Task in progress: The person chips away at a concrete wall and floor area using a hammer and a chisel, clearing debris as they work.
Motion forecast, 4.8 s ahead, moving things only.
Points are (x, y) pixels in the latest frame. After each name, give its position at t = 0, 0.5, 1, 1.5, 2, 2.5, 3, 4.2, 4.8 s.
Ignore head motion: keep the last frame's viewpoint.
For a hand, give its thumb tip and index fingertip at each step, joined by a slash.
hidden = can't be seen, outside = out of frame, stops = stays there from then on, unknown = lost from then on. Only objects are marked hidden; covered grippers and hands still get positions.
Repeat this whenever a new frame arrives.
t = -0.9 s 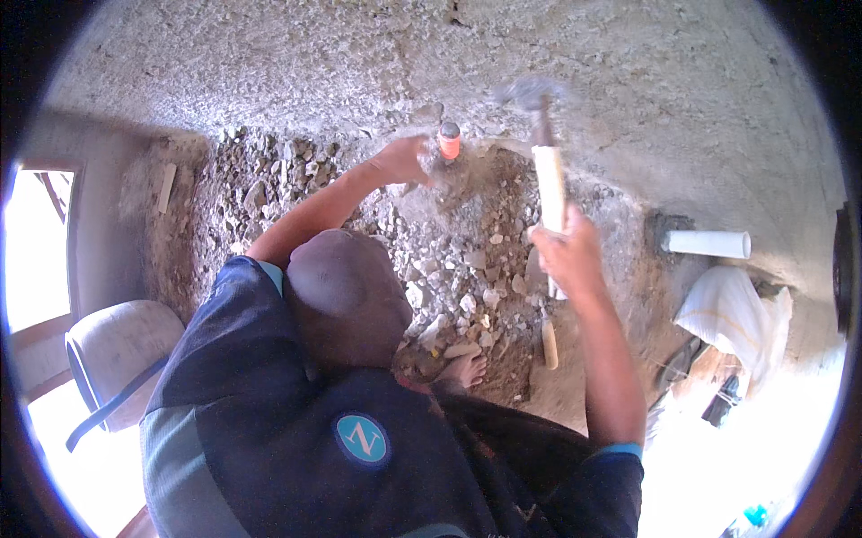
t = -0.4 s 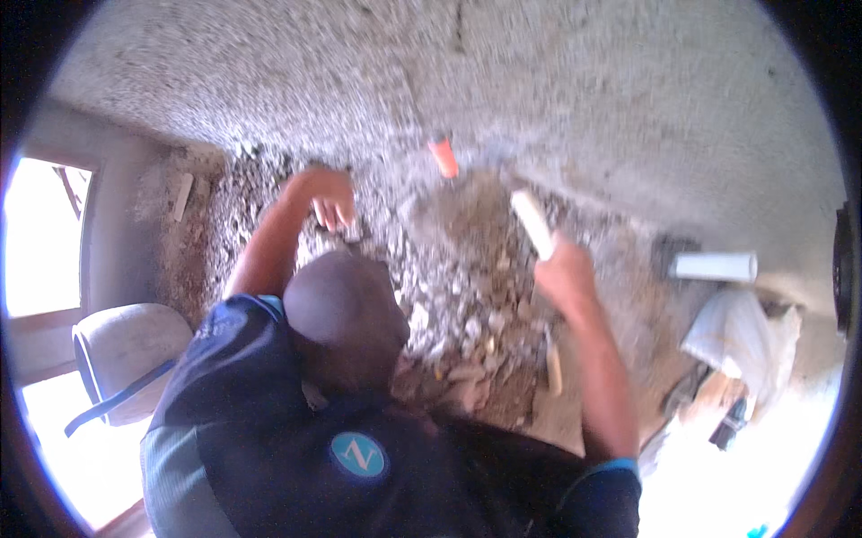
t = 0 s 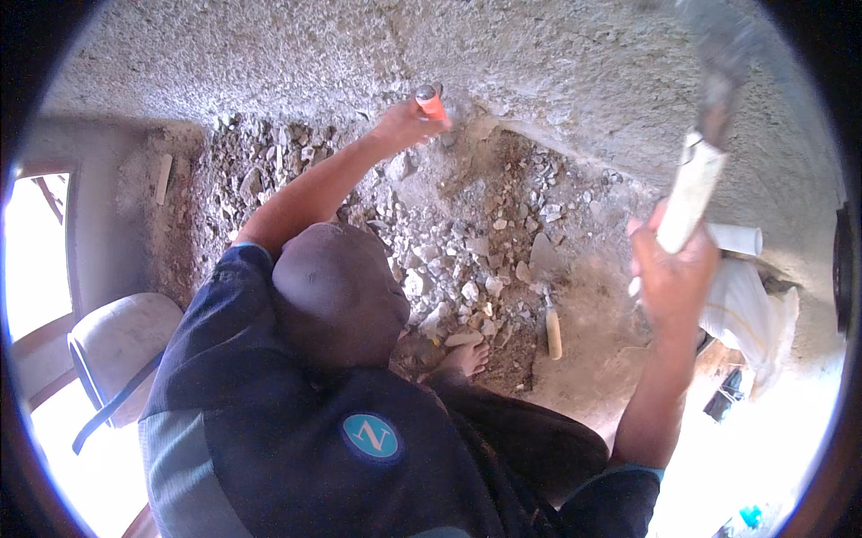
hammer with white handle: (695, 182) (637, 120) (667, 144) (706, 58) (749, 110) (796, 227) (720, 127) (528, 172) (543, 177)
chisel with orange grip: (434, 108) (445, 130) (444, 124) (448, 124) (448, 124) (458, 118) (462, 128) stops
left hand: (444, 128)/(430, 117) (463, 146)/(446, 134) (467, 144)/(450, 130) (428, 143)/(424, 113) (373, 135)/(364, 109) (467, 138)/(454, 112) (310, 171)/(309, 173) (417, 325)/(413, 315) (398, 354)/(394, 342)
right hand: (635, 217)/(648, 216) (572, 171)/(587, 168) (559, 173)/(572, 163) (593, 116)/(611, 107) (651, 141)/(670, 138) (724, 178)/(753, 192) (641, 169)/(655, 159) (535, 225)/(542, 213) (543, 231)/(551, 219)

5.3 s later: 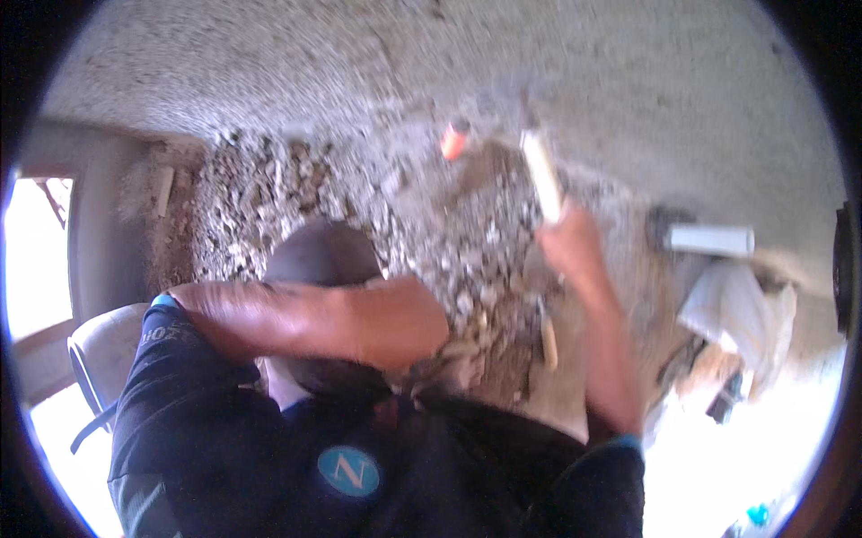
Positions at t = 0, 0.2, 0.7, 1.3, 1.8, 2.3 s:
hammer with white handle: (541, 172) (737, 128) (729, 116) (569, 166) (538, 168) (631, 140)
left hand: (407, 344)/(403, 334) (412, 330)/(412, 322) (421, 336)/(415, 327) (414, 346)/(412, 336) (428, 353)/(424, 338) (413, 278)/(398, 250)
right hand: (542, 224)/(554, 213) (617, 151)/(631, 142) (611, 143)/(624, 140) (556, 188)/(562, 177) (546, 207)/(555, 198) (582, 194)/(595, 179)

